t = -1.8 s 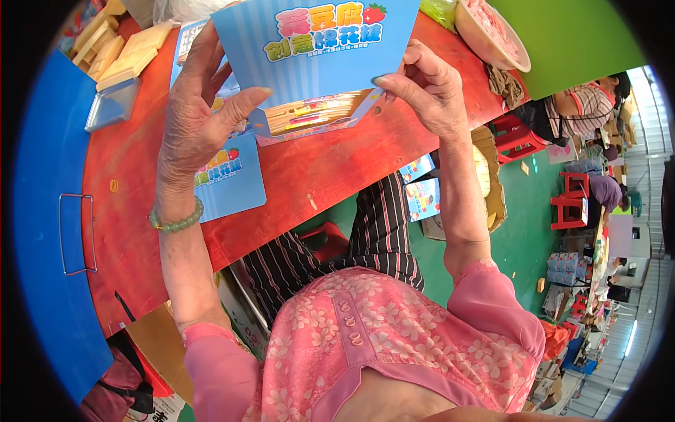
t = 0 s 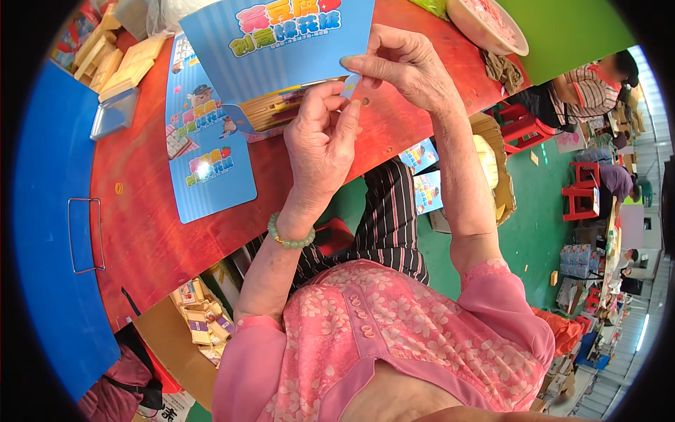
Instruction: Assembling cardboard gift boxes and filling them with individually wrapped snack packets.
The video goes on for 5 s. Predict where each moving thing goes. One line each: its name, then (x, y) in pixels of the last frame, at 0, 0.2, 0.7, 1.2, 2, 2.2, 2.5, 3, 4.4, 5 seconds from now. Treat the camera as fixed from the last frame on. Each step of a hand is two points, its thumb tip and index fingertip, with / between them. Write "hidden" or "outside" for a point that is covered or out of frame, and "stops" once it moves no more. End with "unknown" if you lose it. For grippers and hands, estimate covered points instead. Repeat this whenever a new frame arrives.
left hand: (356, 106)/(345, 88) (354, 102)/(346, 88) (263, 109)/(241, 82) (245, 42)/outside (235, 57)/(243, 5) unknown
right hand: (347, 66)/(358, 70) (346, 69)/(354, 71) (352, 68)/(370, 73) (350, 76)/(368, 78) (361, 68)/(367, 74) (363, 68)/(366, 71) (362, 73)/(368, 75) (357, 45)/outside (358, 31)/outside (302, 68)/(300, 21)

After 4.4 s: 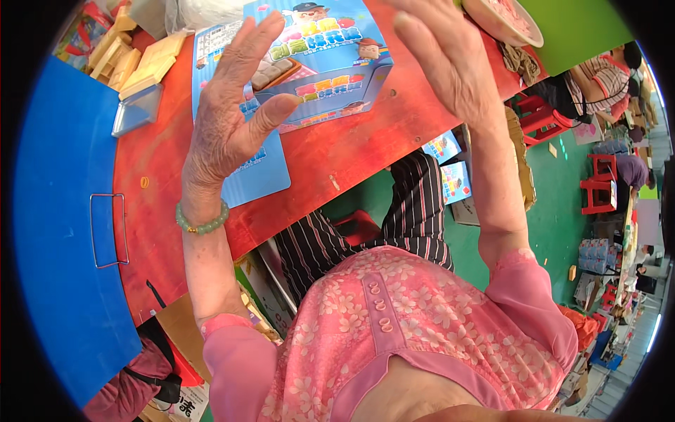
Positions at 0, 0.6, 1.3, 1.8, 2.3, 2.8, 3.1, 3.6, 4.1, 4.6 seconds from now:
filled blue printed gift box: (320, 61) (311, 52) (304, 54) (319, 41) (500, 177) (468, 146) (458, 145) (461, 134) stops
left hand: (300, 105)/(286, 30) (314, 113)/(307, 40) (243, 34)/(246, 27) (256, 14)/(272, 15) (503, 189)/(499, 141) (464, 137)/(455, 123) (448, 135)/(442, 124) (435, 168)/(432, 154) (378, 233)/(372, 226) (372, 227)/(367, 218)
right hand: (391, 24)/outside (336, 59)/(330, 15) outside (432, 45)/(385, 20) (519, 201)/(497, 177) (479, 162)/(465, 154) (472, 155)/(467, 151) (498, 151)/(490, 140) (560, 133)/(552, 118) (552, 85)/(542, 71)

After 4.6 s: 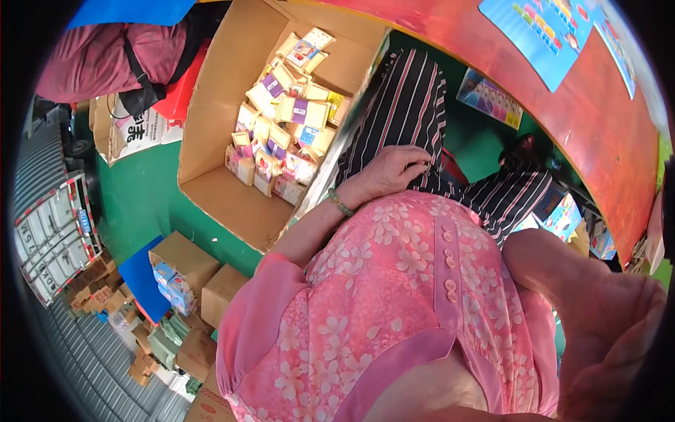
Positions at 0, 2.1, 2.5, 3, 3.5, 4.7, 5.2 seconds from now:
blue and white folding box blank: (559, 30) (542, 52) (513, 32) (491, 24) (478, 38) (476, 66) (481, 61)
left hand: (420, 169)/(425, 159) (418, 143)/(444, 143) (314, 100)/(340, 85) (303, 84)/(284, 46) (363, 97)/(360, 78) (470, 88)/(471, 95) (465, 82)/(481, 89)
right hand: (632, 305)/(643, 288) (568, 386)/(596, 382) (588, 100)/(619, 97) (560, 57)/(589, 48) (554, 81)/(589, 86) (473, 178)/(507, 117) (460, 161)/(491, 130)

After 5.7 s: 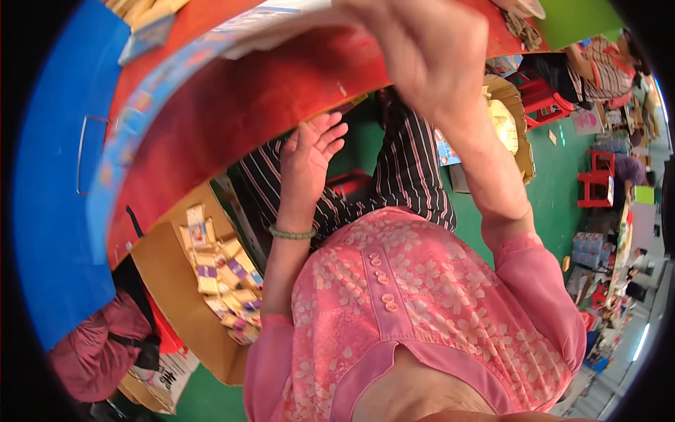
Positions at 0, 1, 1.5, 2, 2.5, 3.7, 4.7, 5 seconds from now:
blue and white folding box blank: (237, 37) (329, 113) (327, 111) (324, 108) (329, 103) (368, 116) (449, 226) (398, 179)
left hand: (300, 126)/(325, 115) (300, 151)/(297, 136) (334, 161)/(326, 142) (342, 158)/(338, 143) (351, 151)/(345, 133) (356, 124)/(335, 107) (403, 236)/(387, 225) (360, 223)/(343, 221)
right hand: (353, 18)/outside (435, 79)/(423, 79) (346, 162)/(335, 107) (339, 152)/(326, 124) (355, 126)/(330, 102) (446, 53)/(443, 3) (548, 195)/(551, 178) (465, 135)/(461, 123)

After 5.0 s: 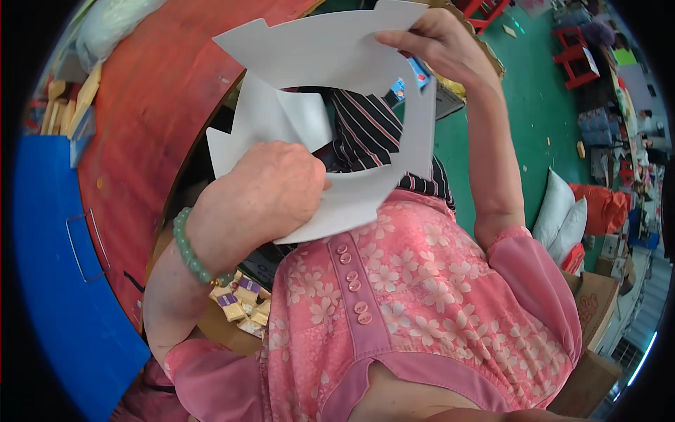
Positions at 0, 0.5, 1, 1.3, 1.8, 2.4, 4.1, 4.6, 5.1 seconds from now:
blue and white folding box blank: (327, 121) (289, 101) (313, 118) (324, 145) (336, 151) (309, 168) (339, 171) (333, 176) (323, 168)
left hand: (312, 189)/(294, 195) (321, 135)/(310, 138) (219, 111)/(199, 86) (244, 108)/(239, 72) (273, 106)/(278, 95) (256, 143)/(262, 128) (278, 130)/(290, 106) (257, 111)/(277, 95) (228, 168)/(257, 113)
right hand: (384, 35)/(376, 27) (310, 53)/(320, 56) (332, 67)/(323, 61) (349, 81)/(341, 72) (358, 74)/(345, 64) (358, 121)/(317, 110) (354, 117)/(341, 95) (317, 124)/(328, 106) (307, 106)/(348, 102)

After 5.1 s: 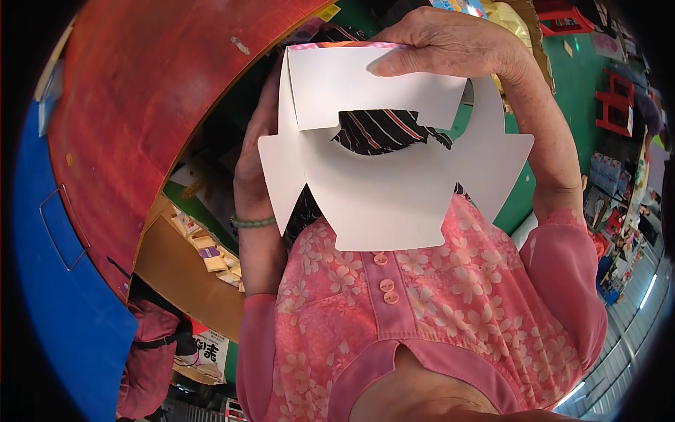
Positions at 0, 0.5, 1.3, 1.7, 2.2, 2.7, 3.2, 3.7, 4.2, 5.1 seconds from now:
blue and white folding box blank: (378, 142) (383, 137) (378, 129) (377, 128) (388, 125) (374, 129) (372, 126) (370, 128) (368, 126) (386, 117)
left hand: (265, 133)/(293, 54) (321, 121)/(305, 45) (342, 109)/(309, 54) (340, 88)/(303, 49) (339, 69)/(308, 23) (338, 65)/(317, 30) unknown
right hand: (374, 66)/(409, 68) (381, 72)/(374, 54) (361, 39)/(376, 50) (352, 45)/(373, 55) (485, 58)/(441, 22) (458, 134)/(441, 92) (410, 124)/(457, 37) (422, 109)/(437, 73) (411, 131)/(421, 74) (429, 118)/(431, 70)

